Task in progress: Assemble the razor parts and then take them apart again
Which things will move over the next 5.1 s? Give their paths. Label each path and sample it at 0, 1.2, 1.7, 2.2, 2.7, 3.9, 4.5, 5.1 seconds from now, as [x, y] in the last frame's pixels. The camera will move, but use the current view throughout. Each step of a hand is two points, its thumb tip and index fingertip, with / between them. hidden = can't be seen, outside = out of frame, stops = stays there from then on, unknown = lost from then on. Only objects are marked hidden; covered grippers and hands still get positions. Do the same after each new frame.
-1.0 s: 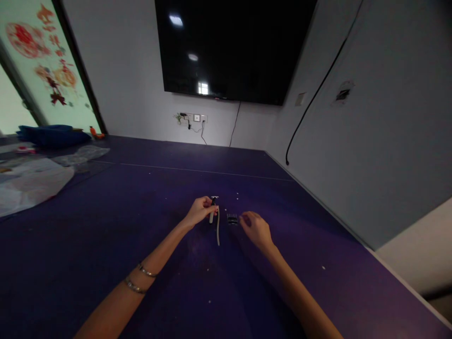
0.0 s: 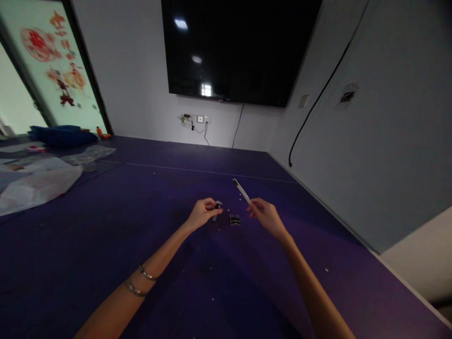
black and silver razor handle: [216, 209] [220, 212] [220, 213] [219, 214] [220, 214] stops
white toothbrush: [246, 198] [245, 207] [247, 208] [245, 211] [245, 209] [252, 211] stops
left hand: [223, 212]/[216, 209] [228, 218]/[221, 216] [228, 218]/[221, 215] [229, 219]/[222, 217] [229, 219]/[222, 216] [229, 219]/[223, 217] stops
right hand: [251, 203]/[246, 204] [254, 213]/[247, 209] [255, 212]/[249, 208] [253, 215]/[247, 211] [254, 213]/[248, 210] [258, 215]/[252, 211] stops

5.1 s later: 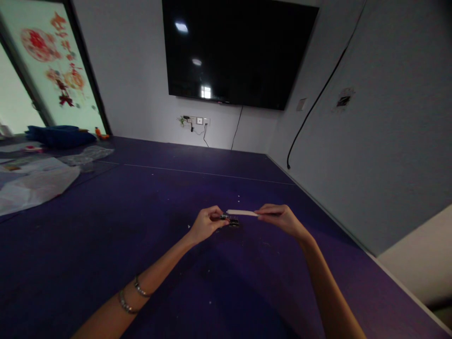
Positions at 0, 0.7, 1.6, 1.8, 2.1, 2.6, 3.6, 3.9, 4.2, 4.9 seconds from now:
white toothbrush: [253, 214] [247, 217] [265, 206] [254, 222] [248, 227] [241, 236] [239, 228] [240, 228] [236, 230] [235, 231]
left hand: [229, 223]/[223, 221] [230, 224]/[223, 221] [227, 218]/[224, 216] [224, 214]/[225, 212] [222, 214]/[226, 213] [225, 218]/[223, 216] [228, 217]/[225, 214] [227, 218]/[223, 215] stops
right hand: [259, 218]/[254, 214] [256, 219]/[250, 215] [265, 214]/[262, 205] [257, 230]/[253, 222] [250, 238]/[247, 224] [243, 245]/[240, 231] [240, 241]/[239, 225] [239, 241]/[238, 225] stops

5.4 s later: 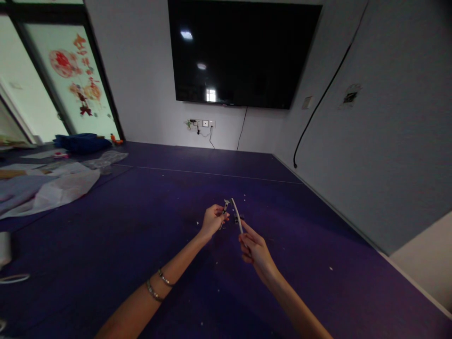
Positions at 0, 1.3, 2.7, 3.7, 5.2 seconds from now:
white toothbrush: [240, 224] [240, 229] [243, 228] [237, 235] [251, 217]
right hand: [240, 235]/[240, 220] [241, 238]/[241, 223] [243, 239]/[243, 224] [236, 243]/[238, 228] [255, 228]/[252, 216]

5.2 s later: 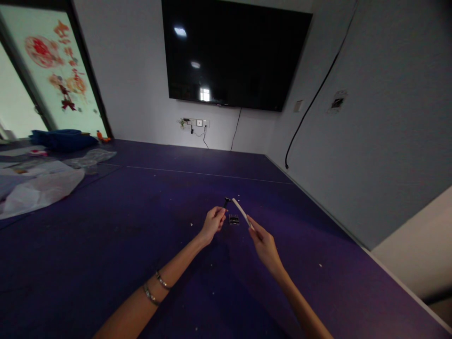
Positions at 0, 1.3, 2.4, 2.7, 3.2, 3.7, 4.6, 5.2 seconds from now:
black and silver razor handle: [225, 208] [223, 217] [222, 217] [220, 213] [227, 210] [223, 213] stops
white toothbrush: [246, 218] [242, 217] [242, 218] [242, 220] [255, 209] [251, 218] [246, 221] [247, 225]
right hand: [250, 228]/[247, 217] [250, 228]/[245, 215] [250, 231]/[244, 217] [249, 232]/[244, 219] [258, 220]/[256, 208] [259, 229]/[253, 217] [257, 228]/[248, 218] [258, 229]/[250, 221]

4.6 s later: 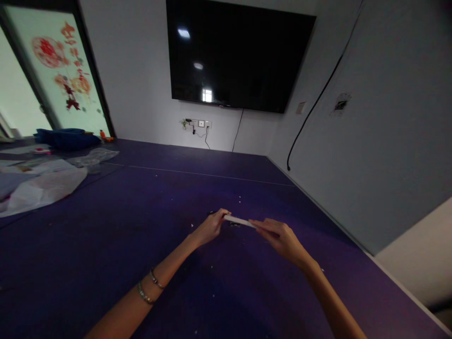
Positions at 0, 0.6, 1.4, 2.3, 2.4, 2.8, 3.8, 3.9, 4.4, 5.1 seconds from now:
black and silver razor handle: [223, 214] [222, 213] [223, 215] [222, 213] [222, 213] [222, 212] [224, 212] [223, 213] [221, 211] [217, 222]
white toothbrush: [247, 223] [248, 227] [241, 231] [231, 231] [231, 231] [231, 231] [233, 226] [232, 232] [232, 233] [239, 204]
right hand: [259, 230]/[249, 220] [259, 231]/[251, 223] [242, 239]/[240, 240] [232, 237]/[226, 239] [232, 237]/[226, 239] [232, 236]/[227, 237] [234, 233]/[229, 236] [232, 236]/[227, 237] [233, 237]/[228, 239] [241, 207]/[239, 207]

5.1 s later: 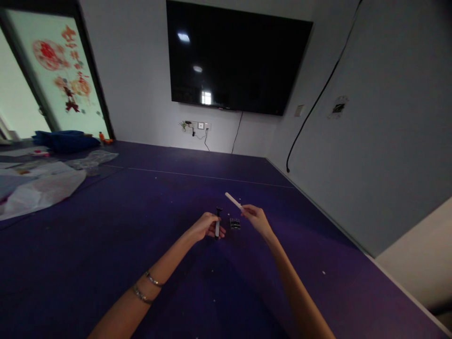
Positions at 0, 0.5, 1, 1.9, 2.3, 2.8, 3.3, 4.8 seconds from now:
black and silver razor handle: [218, 225] [218, 231] [219, 235] [218, 232] [218, 232] [219, 235] [220, 234] [220, 223]
white toothbrush: [239, 206] [234, 216] [232, 217] [235, 218] [235, 216] [234, 217] [240, 212] [230, 238]
left hand: [222, 219]/[221, 222] [223, 226]/[223, 232] [224, 229]/[225, 234] [224, 227]/[222, 228] [224, 228]/[222, 228] [226, 229]/[223, 229] [227, 226]/[225, 227] [225, 217]/[225, 218]
right hand: [241, 209]/[239, 210] [235, 216]/[235, 219] [235, 217]/[235, 220] [238, 218]/[237, 221] [238, 217]/[237, 219] [236, 217]/[236, 219] [241, 213]/[239, 213] [229, 231]/[233, 237]

